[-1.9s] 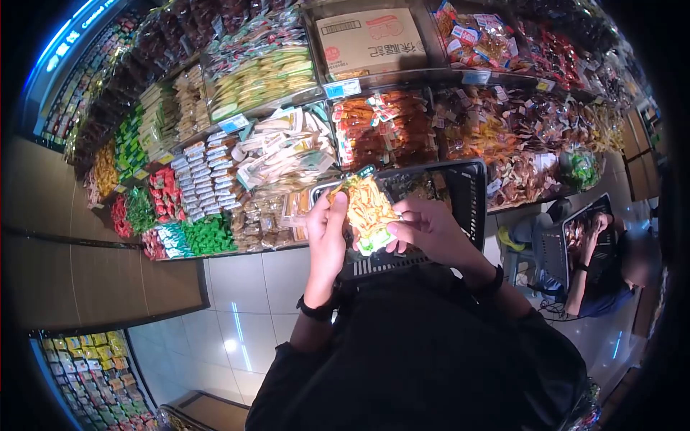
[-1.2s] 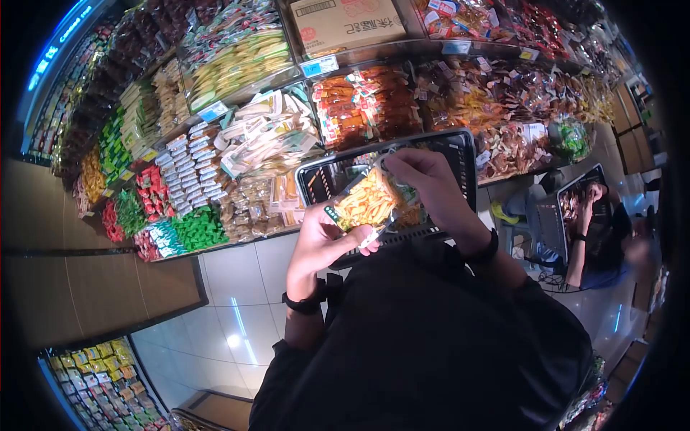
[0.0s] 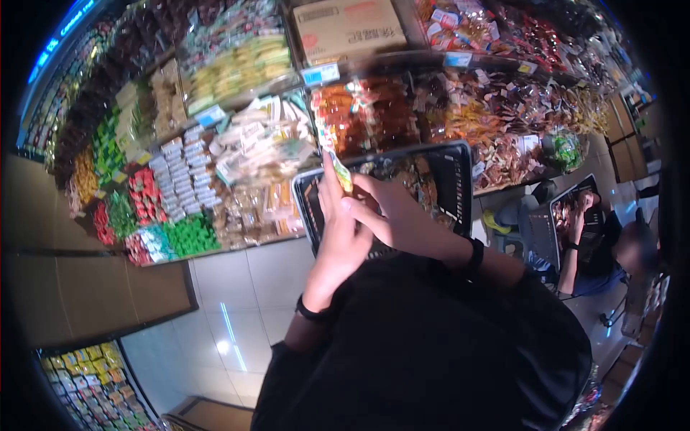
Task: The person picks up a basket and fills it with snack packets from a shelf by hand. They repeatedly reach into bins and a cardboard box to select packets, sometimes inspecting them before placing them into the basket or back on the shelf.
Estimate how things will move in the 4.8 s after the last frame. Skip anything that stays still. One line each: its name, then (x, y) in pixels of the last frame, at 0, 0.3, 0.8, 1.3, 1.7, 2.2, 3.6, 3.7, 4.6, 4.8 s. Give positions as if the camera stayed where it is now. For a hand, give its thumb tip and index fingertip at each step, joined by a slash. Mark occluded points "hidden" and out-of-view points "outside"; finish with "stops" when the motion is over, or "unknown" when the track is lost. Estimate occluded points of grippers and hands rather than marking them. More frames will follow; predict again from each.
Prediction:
orange snack packet with green and white trim: (341, 173) (351, 156) (324, 159) (345, 28) (309, 147) (337, 47) (337, 54) (337, 54) hidden hidden
left hand: (370, 216)/(334, 168) (352, 190)/(324, 149) (322, 166)/(314, 165) (313, 172)/(313, 175) (310, 147)/(307, 135) (309, 149)/(306, 134) (300, 183)/(301, 181) (301, 191)/(301, 192) (315, 231)/(298, 211) (315, 232)/(296, 208)
right hand: (348, 213)/(353, 193) (366, 144)/(363, 156) (343, 176)/(333, 142) (363, 34)/(361, 30) (340, 168)/(324, 150) (335, 48)/(337, 34) (346, 48)/(338, 43) (361, 34)/(353, 30) (420, 207)/(433, 189) (430, 198)/(437, 191)

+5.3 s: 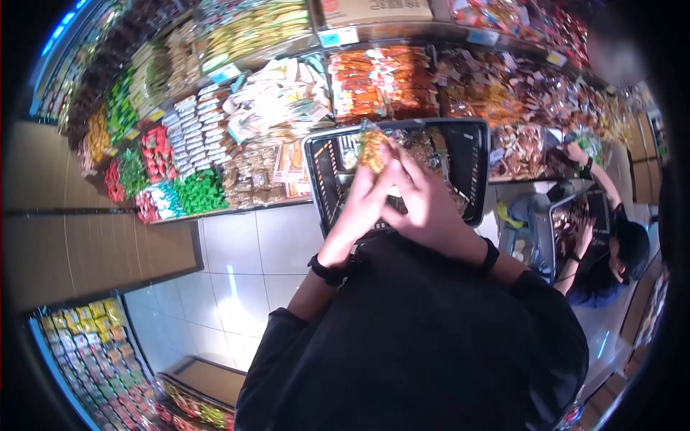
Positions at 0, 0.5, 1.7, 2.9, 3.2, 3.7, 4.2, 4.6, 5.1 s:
orange snack packet with green and white trim: (377, 154) (350, 167) (311, 267) (397, 22) (395, 21) (386, 24) hidden hidden hidden
orange snack packet with green and white trim: (371, 148) (316, 165) (290, 217) (317, 169) (323, 168) (330, 162) (340, 133) (335, 166) (338, 210)
left hand: (395, 167)/(389, 141) (325, 168)/(316, 154) (295, 223)/(311, 217) (332, 190)/(317, 168) (336, 188)/(321, 170) (344, 177)/(331, 161) (360, 166)/(339, 130) (346, 203)/(331, 169) (310, 235)/(322, 218)
right hand: (384, 201)/(386, 151) (350, 177)/(361, 171) (309, 279)/(294, 243) (411, 19)/(407, 14) (410, 18)/(408, 15) (405, 28)/(399, 24) (387, 123)/(387, 106) (380, 186)/(380, 158) (350, 212)/(340, 194)

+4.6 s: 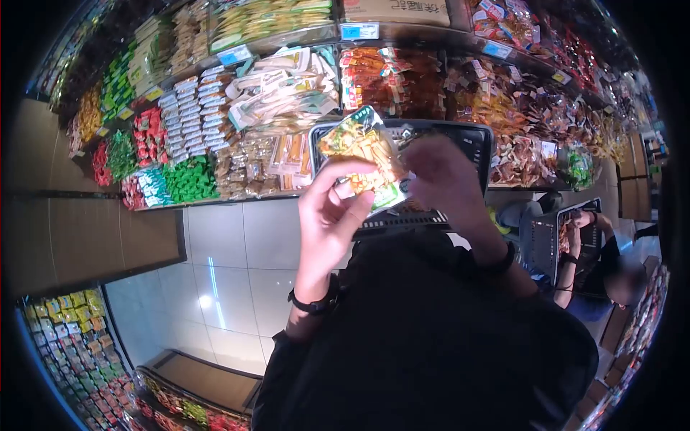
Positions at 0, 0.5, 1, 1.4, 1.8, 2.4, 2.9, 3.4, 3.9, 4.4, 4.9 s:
orange snack packet with green and white trim: (364, 159) (363, 205) (336, 240) (343, 210) outside (359, 18) (357, 18) (358, 21) (360, 26) hidden hidden
left hand: (371, 198)/(361, 162) (333, 229)/(343, 212) (309, 220)/(303, 208) (314, 181)/(312, 185) (319, 168)/(292, 151) (322, 175)/(313, 170) (323, 175)/(315, 169) (323, 172)/(314, 166) (323, 174)/(316, 167) (322, 174)/(313, 165) (324, 168)/(312, 159)
right hand: (409, 183)/(410, 156) (374, 208)/(366, 189) (341, 229)/(333, 210) (348, 217)/(337, 211) outside (369, 19)/(371, 19) (362, 24)/(371, 19) (361, 24)/(371, 20) (369, 28)/(367, 24) (454, 97)/(460, 95) (434, 185)/(434, 165)

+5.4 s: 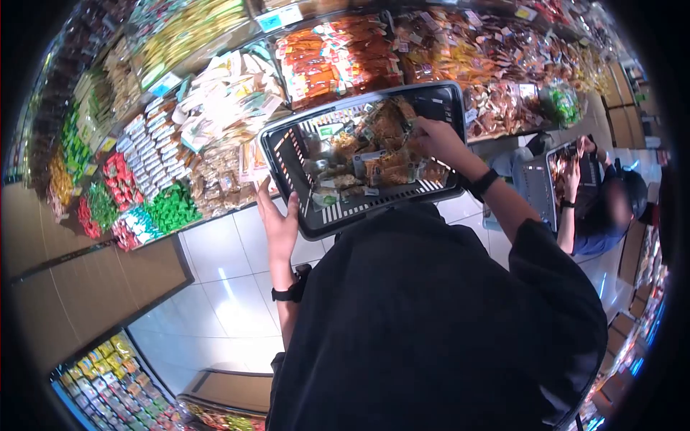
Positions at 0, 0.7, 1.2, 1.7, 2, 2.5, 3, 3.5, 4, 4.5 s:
orange snack packet with green and white trim: (408, 121) (244, 287) (212, 318) (214, 314) (210, 317) (269, 196) outside outside outside outside
left hand: (289, 193)/(262, 180) (232, 302)/(222, 298) (240, 334)/(243, 355) (207, 337)/(208, 360) (206, 340)/(204, 358) (264, 218)/(217, 196) (272, 167)/(256, 167) (278, 186)/(277, 180) stops
right hand: (420, 141)/(422, 134) (274, 257)/(256, 272) (215, 282)/(204, 298) (272, 302)/(269, 330) (262, 294)/(247, 325) (282, 197)/(274, 172) outside outside outside outside

